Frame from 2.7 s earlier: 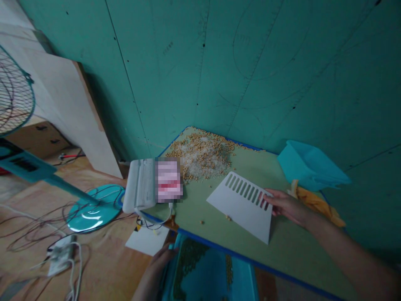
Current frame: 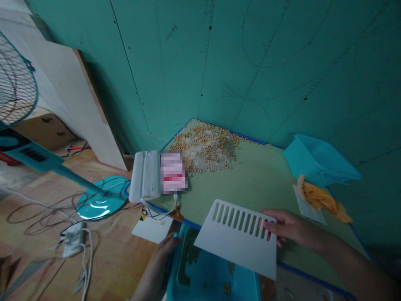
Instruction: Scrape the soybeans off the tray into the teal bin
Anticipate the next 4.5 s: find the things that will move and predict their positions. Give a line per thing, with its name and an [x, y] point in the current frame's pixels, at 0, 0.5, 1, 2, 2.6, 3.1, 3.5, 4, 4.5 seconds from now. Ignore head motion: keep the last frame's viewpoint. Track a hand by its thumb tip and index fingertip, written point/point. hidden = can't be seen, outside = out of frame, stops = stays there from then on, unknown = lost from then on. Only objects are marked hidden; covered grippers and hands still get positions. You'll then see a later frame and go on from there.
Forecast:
white slotted plastic scraper: [239, 237] [249, 172] [239, 147] [241, 161] [245, 161] [247, 172] [252, 169] [247, 176] [236, 211]
teal plastic bin with soybeans: [213, 273] [213, 270] [209, 269] [218, 273] [221, 278] [222, 278] [222, 280] [219, 278] [216, 275]
left hand: [181, 234]/[180, 234] [182, 236]/[180, 237] [174, 234]/[178, 232] [184, 239]/[187, 234] [188, 241]/[191, 226] [189, 244]/[193, 237] [189, 240]/[192, 234] [187, 239]/[191, 234] [184, 239]/[190, 230]
right hand: [263, 223]/[262, 233] [273, 166]/[270, 170] [261, 148]/[258, 151] [262, 168]/[260, 168] [268, 170]/[266, 170] [271, 180]/[269, 180] [278, 171]/[277, 178] [269, 171]/[268, 177] [257, 199]/[258, 207]

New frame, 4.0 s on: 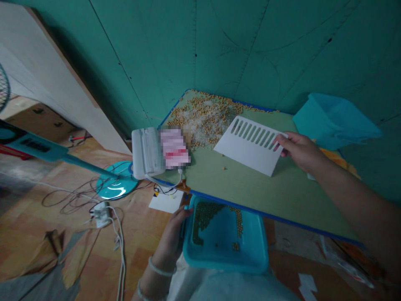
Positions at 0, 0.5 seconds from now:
white slotted plastic scraper: [251, 145] [240, 179]
right hand: [275, 137]/[273, 144] [261, 165]/[263, 174]

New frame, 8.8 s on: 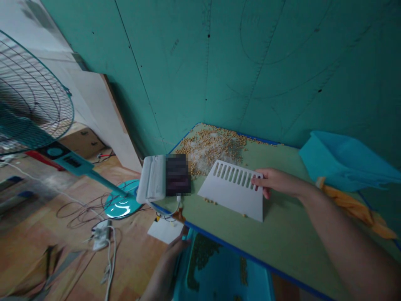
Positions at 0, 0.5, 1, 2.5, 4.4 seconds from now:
white slotted plastic scraper: [234, 189] [236, 186] [299, 214] [228, 219] [340, 79]
teal plastic bin with soybeans: [223, 272] [226, 275] [223, 273] [198, 270] [210, 256]
left hand: [186, 237]/[188, 236] [193, 238]/[191, 242] [189, 237]/[185, 232] [169, 237]/[174, 223] [179, 239]/[176, 244]
right hand: [249, 181]/[252, 186] [253, 179]/[257, 184] [328, 216]/[326, 224] [246, 210]/[252, 220] [313, 119]/[312, 111]

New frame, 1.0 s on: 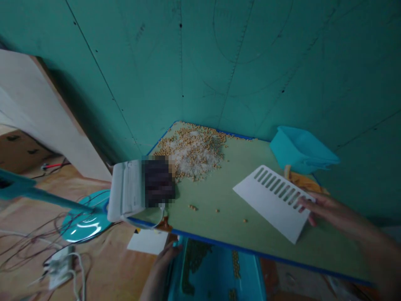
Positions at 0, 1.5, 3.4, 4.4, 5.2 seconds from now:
white slotted plastic scraper: [276, 201] [217, 219] [305, 82] [143, 141] [233, 133]
teal plastic bin with soybeans: [216, 273] [192, 280] [201, 261] [183, 272] [208, 264]
left hand: [178, 245]/[172, 242] [155, 254]/[159, 236] [166, 252]/[163, 258] [146, 264]/[146, 271] [172, 256]/[169, 259]
right hand: [297, 199]/[296, 206] [234, 207]/[239, 215] [286, 117]/[285, 111] [149, 154]/[152, 152] [247, 128]/[248, 129]

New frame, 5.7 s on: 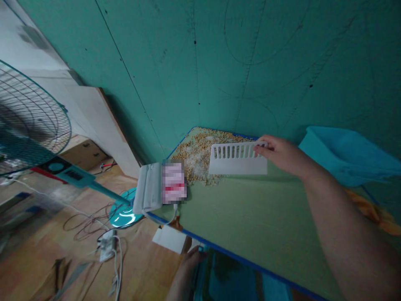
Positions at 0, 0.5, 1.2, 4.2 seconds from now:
white slotted plastic scraper: [238, 159] [233, 161] [231, 166] [259, 213]
teal plastic bin with soybeans: [239, 279] [231, 277] [222, 278] [222, 293]
left hand: [205, 252]/[202, 252] [196, 249]/[191, 245] [185, 255]/[187, 251] [185, 245]/[187, 237]
right hand: [253, 150]/[254, 151] [248, 151]/[250, 154] [244, 155]/[246, 158] [282, 212]/[285, 218]

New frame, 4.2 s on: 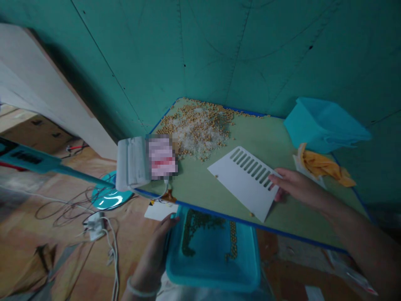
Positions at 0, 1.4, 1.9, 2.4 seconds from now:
white slotted plastic scraper: [246, 181] [219, 177] [233, 148] [224, 140]
teal plastic bin with soybeans: [213, 248] [194, 245] [202, 239] [208, 234]
left hand: [176, 217]/[178, 210] [161, 218]/[165, 208] unknown
right hand: [267, 177]/[269, 183] [233, 161]/[236, 167] [257, 134]/[255, 139] [243, 123]/[243, 128]

